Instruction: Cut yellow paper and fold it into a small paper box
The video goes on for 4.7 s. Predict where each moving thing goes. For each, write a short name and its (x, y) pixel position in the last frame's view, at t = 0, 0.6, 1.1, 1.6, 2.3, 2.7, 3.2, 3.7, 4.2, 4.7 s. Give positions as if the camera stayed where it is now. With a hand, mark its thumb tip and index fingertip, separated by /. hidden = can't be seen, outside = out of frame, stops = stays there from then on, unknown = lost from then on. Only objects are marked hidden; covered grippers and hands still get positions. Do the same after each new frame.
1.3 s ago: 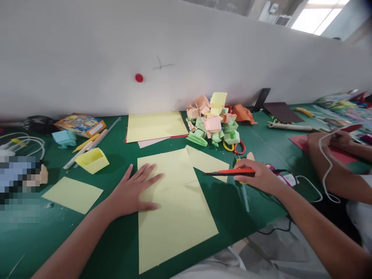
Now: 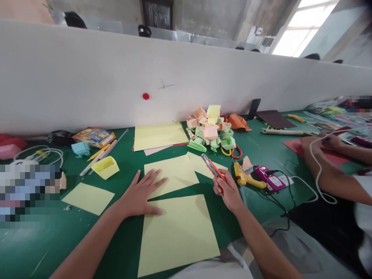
yellow paper half-sheet: (171, 175) (171, 175) (171, 175) (171, 175) (171, 175) (171, 175) (167, 173) (165, 174) (105, 210) (98, 213)
yellow paper half-sheet: (177, 232) (178, 230) (175, 212) (177, 210) (177, 212) (177, 208) (178, 203) (178, 208) stops
left hand: (162, 213)/(167, 179) (161, 214)/(166, 179) (160, 202)/(163, 175) (158, 193)/(162, 174) (158, 189)/(163, 174) unknown

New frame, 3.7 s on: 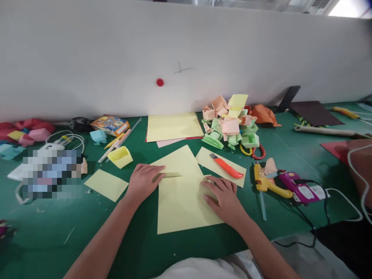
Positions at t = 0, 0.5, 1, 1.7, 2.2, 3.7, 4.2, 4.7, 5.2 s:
yellow paper half-sheet: (176, 167) (119, 197) (113, 199) (104, 202) stops
yellow paper half-sheet: (187, 203) (188, 202) (190, 203) (186, 194) (173, 180) (173, 183) stops
left hand: (162, 173)/(164, 168) (110, 222)/(102, 207) unknown
right hand: (208, 196)/(202, 185) (207, 194)/(201, 185) (207, 193)/(201, 186) (202, 182)/(197, 173) (177, 175)/(174, 167) (178, 176)/(172, 168) (179, 176)/(175, 171) (175, 178)/(176, 175) (177, 179)/(177, 176)

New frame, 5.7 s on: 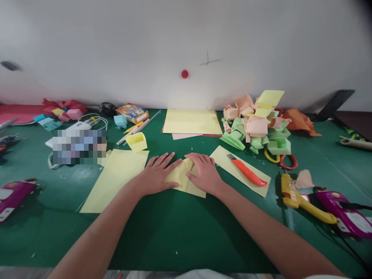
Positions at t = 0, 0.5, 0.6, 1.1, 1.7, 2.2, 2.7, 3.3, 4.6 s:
right hand: (189, 173)/(185, 158) (189, 173)/(181, 167) (189, 173)/(180, 169) (189, 172)/(180, 171) (183, 176)/(180, 173) (183, 176)/(181, 174) (182, 177)/(181, 175) (182, 177)/(181, 175) (190, 180)/(179, 179)

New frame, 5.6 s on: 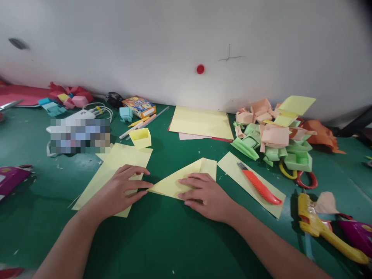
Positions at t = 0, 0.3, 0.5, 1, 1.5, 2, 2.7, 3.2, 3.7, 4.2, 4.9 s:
left hand: (145, 189)/(152, 188) (145, 188)/(153, 188) (145, 188)/(153, 189) (145, 185)/(153, 188) (142, 186)/(153, 188) (140, 187)/(148, 192) (138, 186)/(155, 189) (143, 186)/(154, 189) (143, 187)/(150, 192) (142, 190)/(148, 194) (144, 191)/(148, 193)

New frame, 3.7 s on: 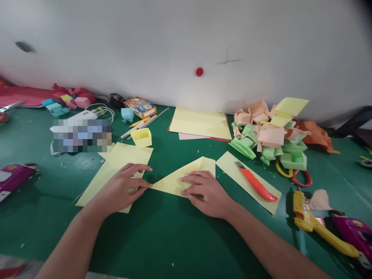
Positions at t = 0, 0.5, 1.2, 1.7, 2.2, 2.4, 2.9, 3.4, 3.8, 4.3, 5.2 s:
left hand: (144, 184)/(151, 189) (143, 187)/(149, 191) (145, 188)/(148, 190) (167, 209)/(169, 191) (160, 210)/(162, 192) (159, 211)/(163, 192) (162, 209)/(163, 193) (160, 209)/(165, 195) (159, 208)/(166, 193) (163, 206)/(167, 189) (165, 207)/(168, 192)
right hand: (190, 195)/(182, 196) (190, 194)/(182, 196) (189, 194)/(182, 197) (188, 195)/(183, 197) (187, 196)/(181, 197) (187, 197)/(181, 198) (186, 197)/(182, 199) (164, 196)/(162, 183) (167, 187)/(159, 183) (175, 197)/(166, 186) (174, 198)/(170, 191)

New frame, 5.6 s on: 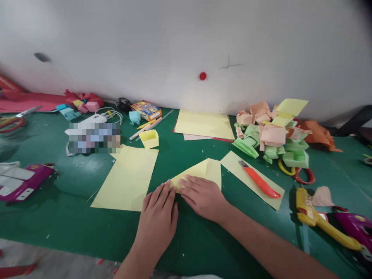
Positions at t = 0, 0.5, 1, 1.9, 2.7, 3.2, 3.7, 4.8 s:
orange-red utility knife: (259, 181) (259, 181) (259, 181) (259, 181) (259, 181) (259, 181) (259, 181) (256, 162)
yellow paper half-sheet: (196, 178) (196, 178) (196, 179) (197, 182) (199, 182) (198, 185) (210, 204) (216, 188)
left hand: (174, 203)/(176, 189) (173, 201)/(177, 191) (173, 202)/(177, 190) (171, 204)/(175, 189) (177, 188)/(177, 186) (190, 180)/(191, 176) (203, 206)/(205, 206) (201, 207)/(211, 198)
right hand: (183, 195)/(177, 190) (182, 197)/(178, 189) (178, 196)/(169, 176) (209, 160)/(204, 160) (211, 161)/(205, 159) (209, 163)/(203, 159) (202, 173)/(195, 169) (250, 161)/(247, 154)

